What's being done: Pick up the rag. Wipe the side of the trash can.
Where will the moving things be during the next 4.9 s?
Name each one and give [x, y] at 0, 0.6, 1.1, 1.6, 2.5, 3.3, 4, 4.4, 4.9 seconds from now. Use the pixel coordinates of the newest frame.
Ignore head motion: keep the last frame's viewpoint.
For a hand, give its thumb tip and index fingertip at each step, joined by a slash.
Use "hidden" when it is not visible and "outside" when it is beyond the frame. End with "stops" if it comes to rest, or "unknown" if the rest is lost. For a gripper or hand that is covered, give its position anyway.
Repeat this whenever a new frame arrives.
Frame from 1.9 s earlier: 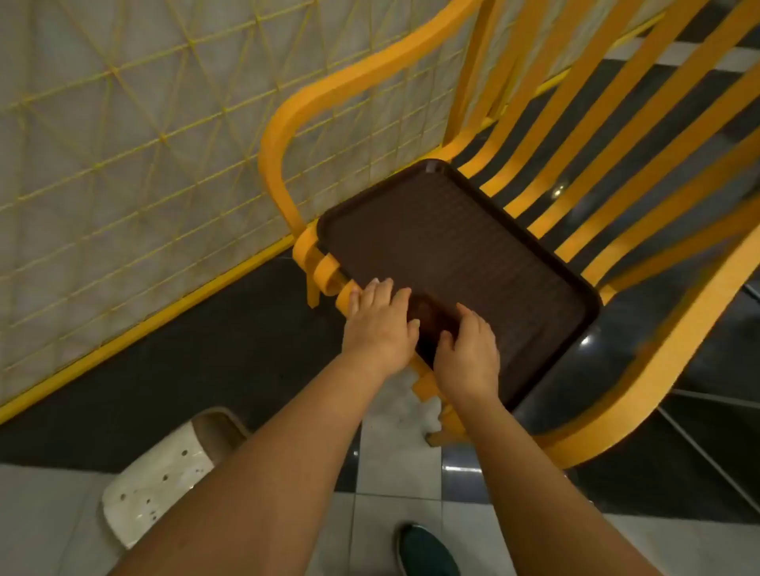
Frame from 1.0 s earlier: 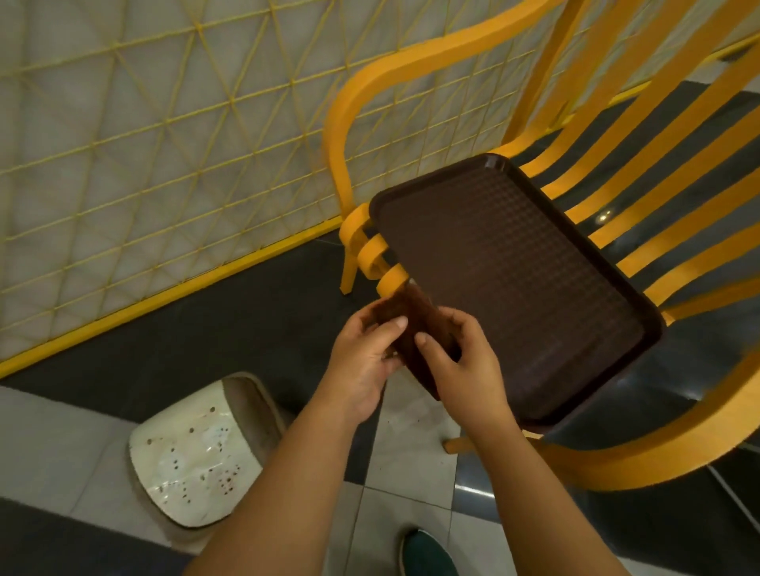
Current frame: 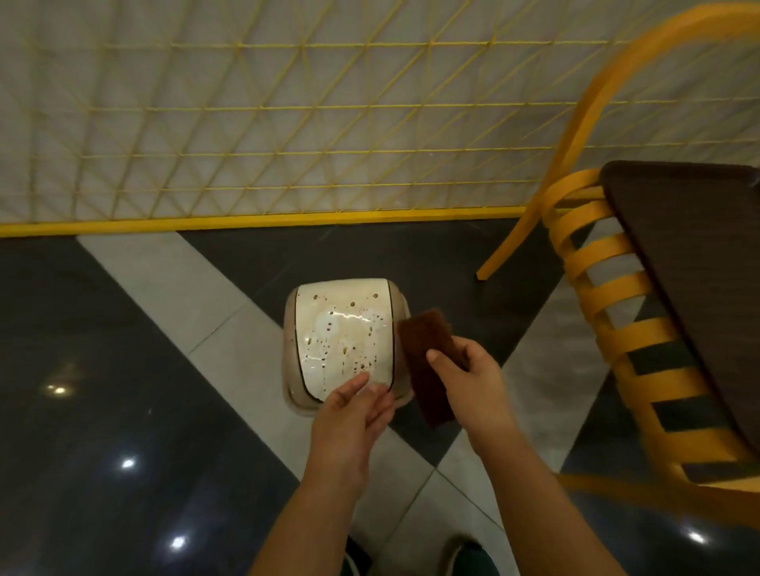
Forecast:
dark brown rag: [427, 360] [444, 435] [433, 444] [432, 388] [395, 452] [381, 455] [387, 451] [379, 456] [404, 414]
beige trash can with stained cream swing lid: [346, 343] [346, 343] [346, 343] [352, 394] [354, 387] [354, 377] stops
left hand: [379, 385]/[371, 373] [370, 425]/[366, 426] [365, 406]/[365, 405] [348, 458]/[342, 454] [348, 450]/[339, 445] [352, 442]/[344, 439] [349, 440]/[341, 438] [351, 440]/[341, 437] [343, 439]/[335, 438]
right hand: [432, 346]/[436, 334] [440, 407]/[451, 396] [436, 413]/[445, 400] [435, 388]/[439, 362] [400, 467]/[393, 447] [390, 481]/[382, 454] [395, 481]/[388, 453] [387, 482]/[379, 454] [414, 433]/[410, 407]

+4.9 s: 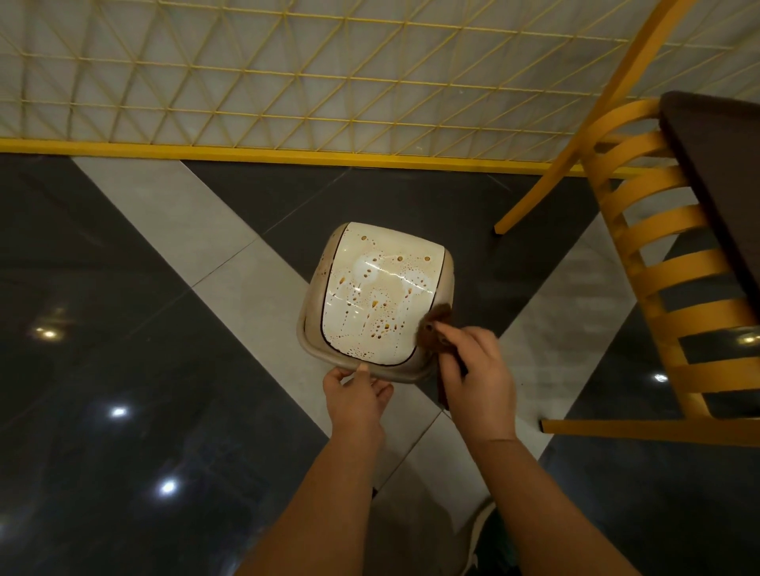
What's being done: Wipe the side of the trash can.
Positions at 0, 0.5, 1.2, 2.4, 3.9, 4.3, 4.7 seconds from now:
dark brown rag: [435, 335] [442, 272] [438, 278] [428, 392] [430, 382] [394, 417] [395, 409]
left hand: [366, 362]/[357, 360] [368, 361]/[360, 360] [368, 359]/[360, 357] [382, 369]/[373, 367] [362, 375]/[353, 370] [365, 375]/[358, 371] [372, 376]/[365, 375]
right hand: [444, 354]/[441, 329] [455, 283]/[447, 261] [452, 288]/[445, 267] [437, 367]/[444, 349] [454, 362]/[454, 356] [404, 382]/[410, 372] [406, 383]/[411, 376]

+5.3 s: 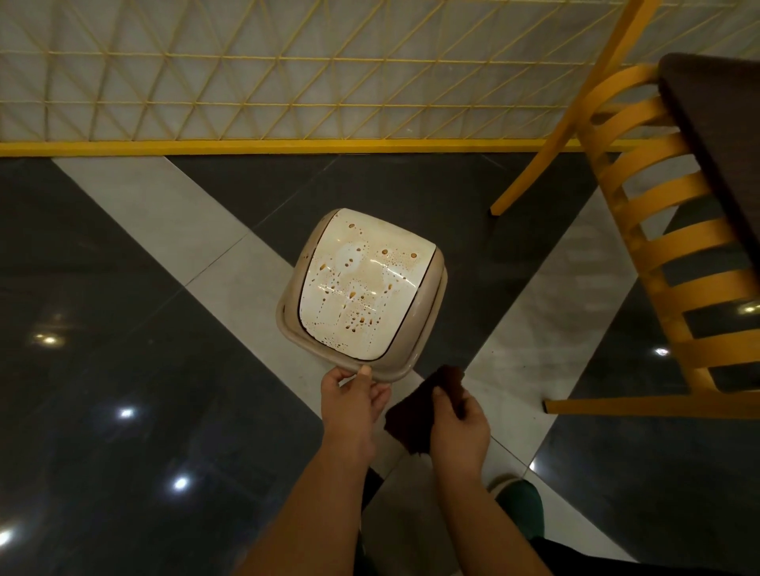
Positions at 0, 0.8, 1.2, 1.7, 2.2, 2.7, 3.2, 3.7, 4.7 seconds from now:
dark brown rag: [419, 412] [400, 400] [401, 392] [407, 387] [427, 305] [423, 321] [422, 331] [401, 365] [393, 352]
beige trash can with stained cream swing lid: [363, 295] [362, 294] [361, 292] [359, 293] [348, 297] [349, 292] stops
left hand: [369, 367]/[361, 364] [369, 366]/[361, 362] [368, 364]/[359, 360] [365, 364]/[356, 362] [333, 365]/[308, 344] [324, 359]/[307, 334] [325, 357]/[306, 331] [326, 355]/[307, 329] [329, 353]/[314, 327]
right hand: [439, 386]/[445, 377] [412, 368]/[422, 364] [413, 361]/[425, 358] [416, 361]/[422, 357] [434, 290]/[444, 273] [437, 299]/[447, 279] [444, 302]/[445, 289] [413, 340]/[418, 325] [401, 360]/[399, 340]

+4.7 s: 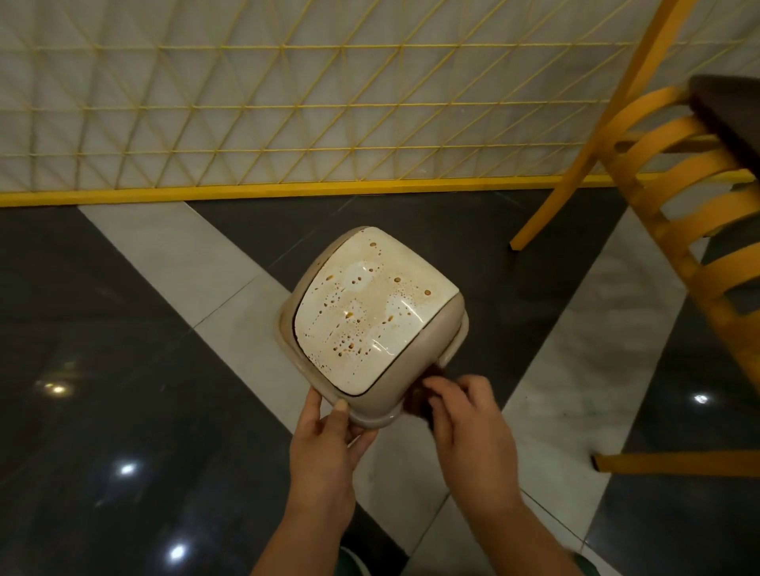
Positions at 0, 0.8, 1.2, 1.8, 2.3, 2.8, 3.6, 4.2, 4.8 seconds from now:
dark brown rag: [420, 397] [420, 391] [441, 372] [393, 404] [380, 410] [419, 379] [432, 370] [424, 374] [467, 396]
beige trash can with stained cream swing lid: [373, 324] [370, 321] [366, 323] [362, 315] [363, 315] [365, 310] [366, 310] [367, 310] [358, 313]
left hand: [346, 398]/[329, 367] [348, 395]/[329, 365] [339, 397]/[323, 367] [347, 408]/[331, 394] [335, 400]/[319, 383] [338, 394]/[324, 378] [345, 397]/[328, 381] [346, 396]/[331, 381] [319, 393]/[302, 387]
right hand: [430, 406]/[427, 382] [428, 404]/[425, 380] [453, 367]/[446, 350] [400, 407]/[394, 386] [391, 414]/[381, 394] [431, 357]/[435, 338] [444, 363]/[441, 343] [438, 369]/[433, 350] [478, 364]/[480, 344]

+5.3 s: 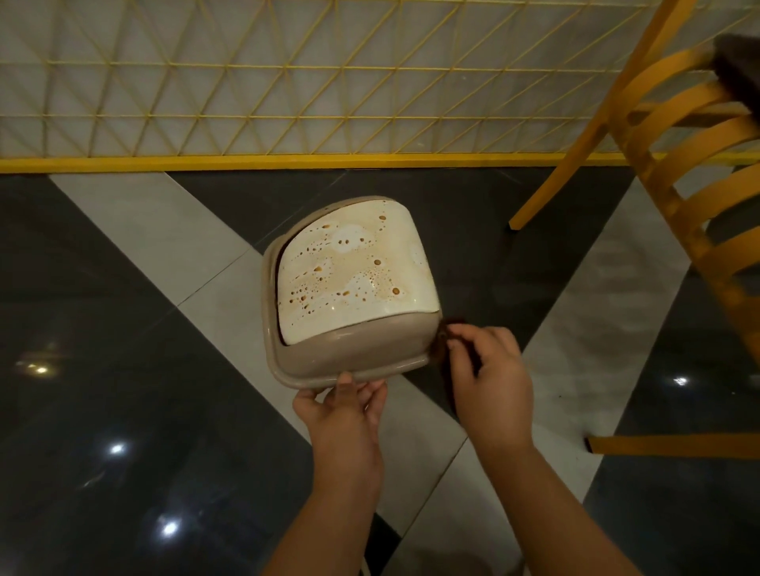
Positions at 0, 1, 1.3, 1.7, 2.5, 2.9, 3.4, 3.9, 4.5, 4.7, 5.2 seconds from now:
dark brown rag: [444, 356] [411, 398] [425, 377] [431, 399] [444, 390] [435, 384] [427, 420] [416, 384] [406, 384] [391, 419] [390, 394]
beige trash can with stained cream swing lid: [351, 291] [341, 292] [343, 294] [349, 291] [364, 296] [363, 297] [339, 299] [345, 301] [336, 298] [336, 298] [327, 297]
left hand: [349, 370]/[332, 368] [355, 372]/[332, 364] [359, 371]/[339, 366] [374, 366]/[352, 360] [394, 370]/[370, 357] [387, 374]/[373, 363] [359, 380]/[341, 373] [368, 385]/[352, 375] [363, 380]/[349, 370] stops
right hand: [453, 343]/[450, 325] [421, 361]/[424, 343] [433, 339]/[433, 324] [447, 361]/[450, 350] [439, 383]/[435, 360] [428, 397]/[424, 367] [466, 368]/[450, 358] [426, 336]/[445, 324] [418, 335]/[406, 335] [396, 381]/[394, 367] [407, 353]/[403, 341]

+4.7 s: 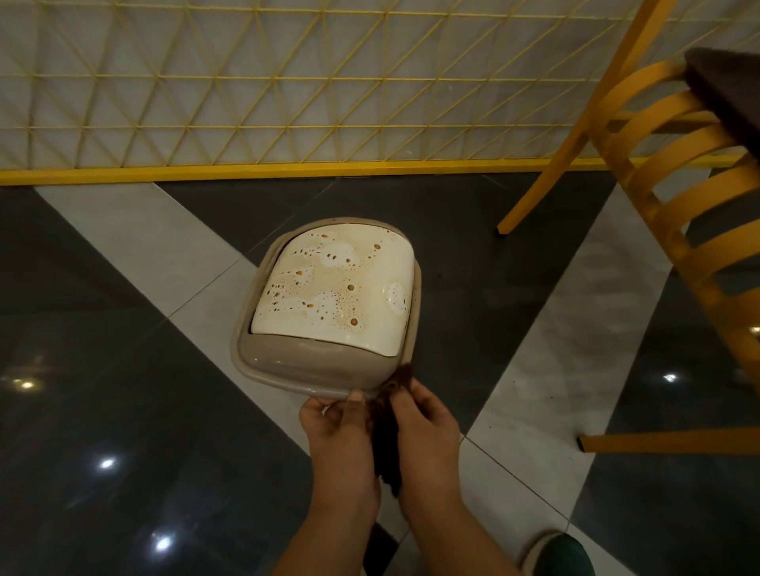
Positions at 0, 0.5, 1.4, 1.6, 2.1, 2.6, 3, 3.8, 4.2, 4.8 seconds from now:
dark brown rag: [386, 425] [384, 400] [376, 409] [395, 381] [376, 395] [359, 406] [347, 426] [398, 358] [404, 352] [358, 410]
beige trash can with stained cream swing lid: [329, 306] [320, 306] [314, 306] [314, 308] [315, 312] [327, 311] [332, 311] [327, 310] [333, 312] [337, 309]
left hand: [358, 390]/[344, 380] [352, 389]/[338, 379] [356, 386]/[341, 378] [351, 387]/[336, 378] [301, 390]/[293, 381] [287, 390]/[294, 388] [301, 392]/[307, 387] [304, 390]/[310, 386] [303, 391]/[311, 385] [310, 388]/[318, 384]
right hand: [390, 387]/[387, 374] [400, 359]/[396, 347] [385, 368]/[381, 362] [401, 331]/[387, 336] [386, 343]/[378, 351] [382, 358]/[376, 362] [359, 383]/[357, 381] [422, 319]/[422, 314] [423, 326]/[437, 303] [360, 391]/[357, 380]

